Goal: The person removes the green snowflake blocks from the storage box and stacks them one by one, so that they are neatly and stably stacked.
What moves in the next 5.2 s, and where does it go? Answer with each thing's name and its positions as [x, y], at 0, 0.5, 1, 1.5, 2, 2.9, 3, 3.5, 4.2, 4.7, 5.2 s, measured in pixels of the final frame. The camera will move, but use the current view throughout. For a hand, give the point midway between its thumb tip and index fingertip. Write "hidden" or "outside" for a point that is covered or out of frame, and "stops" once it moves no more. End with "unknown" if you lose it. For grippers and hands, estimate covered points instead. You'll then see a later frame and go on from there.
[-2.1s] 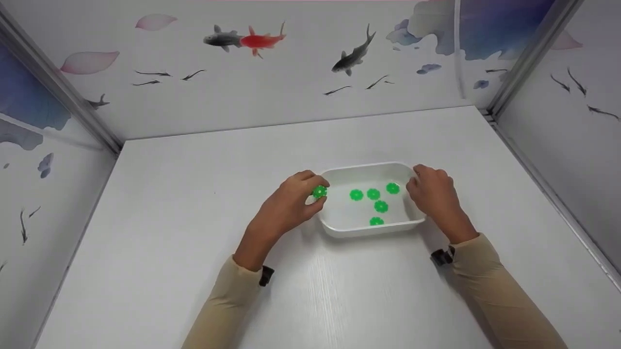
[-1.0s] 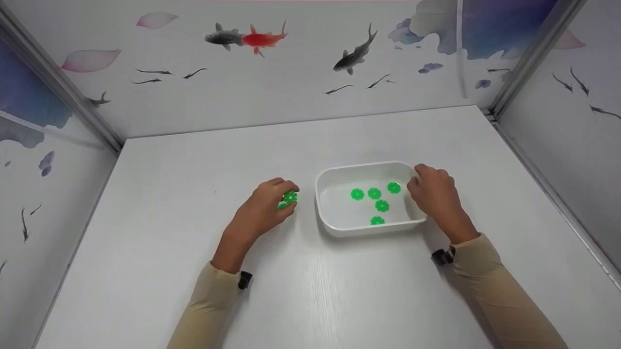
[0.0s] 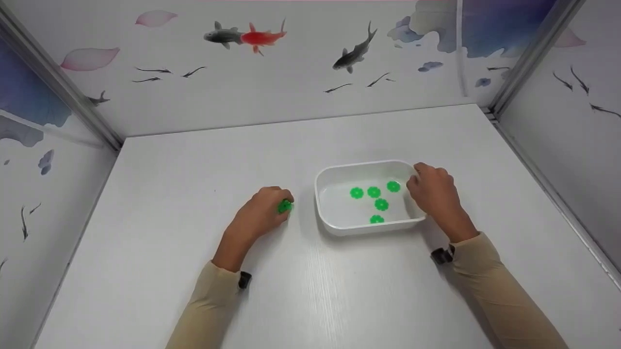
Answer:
left hand: [297, 208] [296, 210] [296, 209] [297, 209] [296, 210] [295, 209] [296, 209] [303, 197] [339, 203] [367, 207] [380, 215]

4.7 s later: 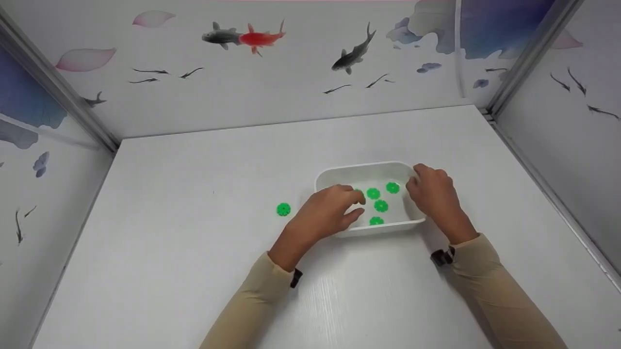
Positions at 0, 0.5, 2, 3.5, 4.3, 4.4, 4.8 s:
left hand: [366, 209] [380, 216] [387, 221] stops

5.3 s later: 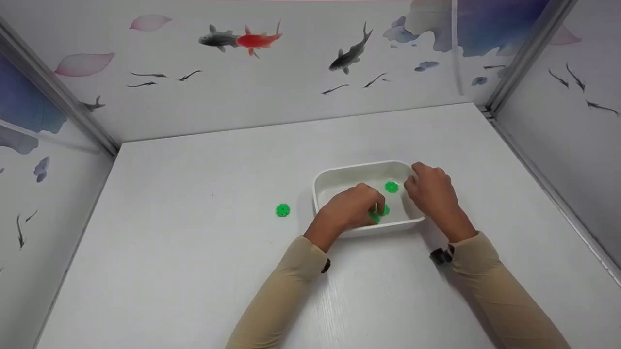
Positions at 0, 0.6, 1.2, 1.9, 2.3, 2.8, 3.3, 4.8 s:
green snowflake block: [375, 216] [374, 218] [374, 217] [371, 208] [370, 205] [366, 201] [360, 197] [310, 194]
left hand: [381, 219] [378, 220] [378, 215] [377, 212] [379, 208] [374, 205] [369, 201] [319, 197]

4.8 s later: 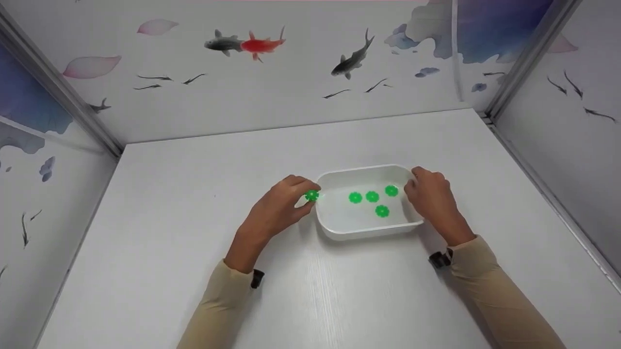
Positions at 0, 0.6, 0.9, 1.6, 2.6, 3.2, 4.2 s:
green snowflake block: [311, 196] [296, 197] [291, 198] [281, 206] stops
left hand: [320, 199] [306, 201] [300, 202] [292, 211] [293, 215] stops

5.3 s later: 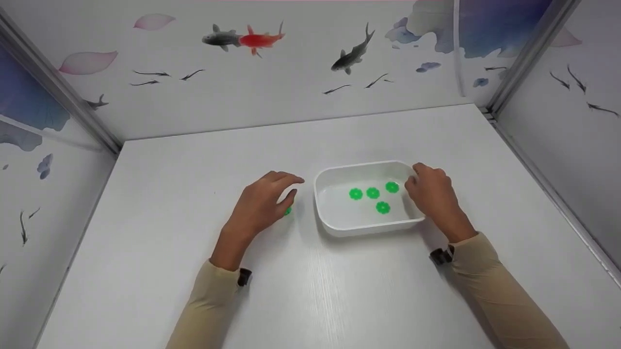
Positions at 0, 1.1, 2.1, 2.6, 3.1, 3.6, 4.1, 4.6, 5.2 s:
left hand: [303, 189] [345, 194] [362, 197] [358, 198] [358, 198] [360, 196] [359, 199] [355, 201] [364, 199]

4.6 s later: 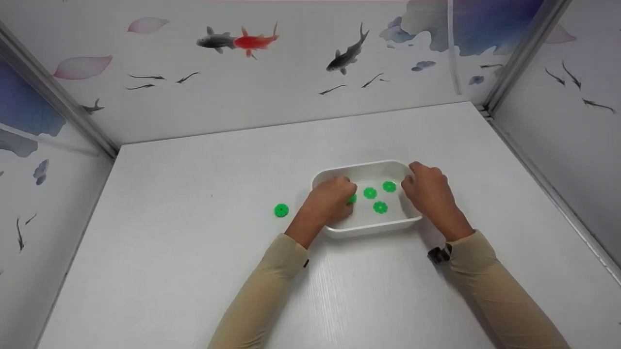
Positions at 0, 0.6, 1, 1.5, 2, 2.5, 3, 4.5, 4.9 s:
green snowflake block: [351, 199] [355, 197] [356, 193] [348, 192] [334, 195] [313, 193] [297, 197] [279, 207] [280, 208]
left hand: [353, 201] [361, 199] [362, 194] [355, 194] [341, 197] [321, 196] [304, 201] [288, 210] [289, 210]

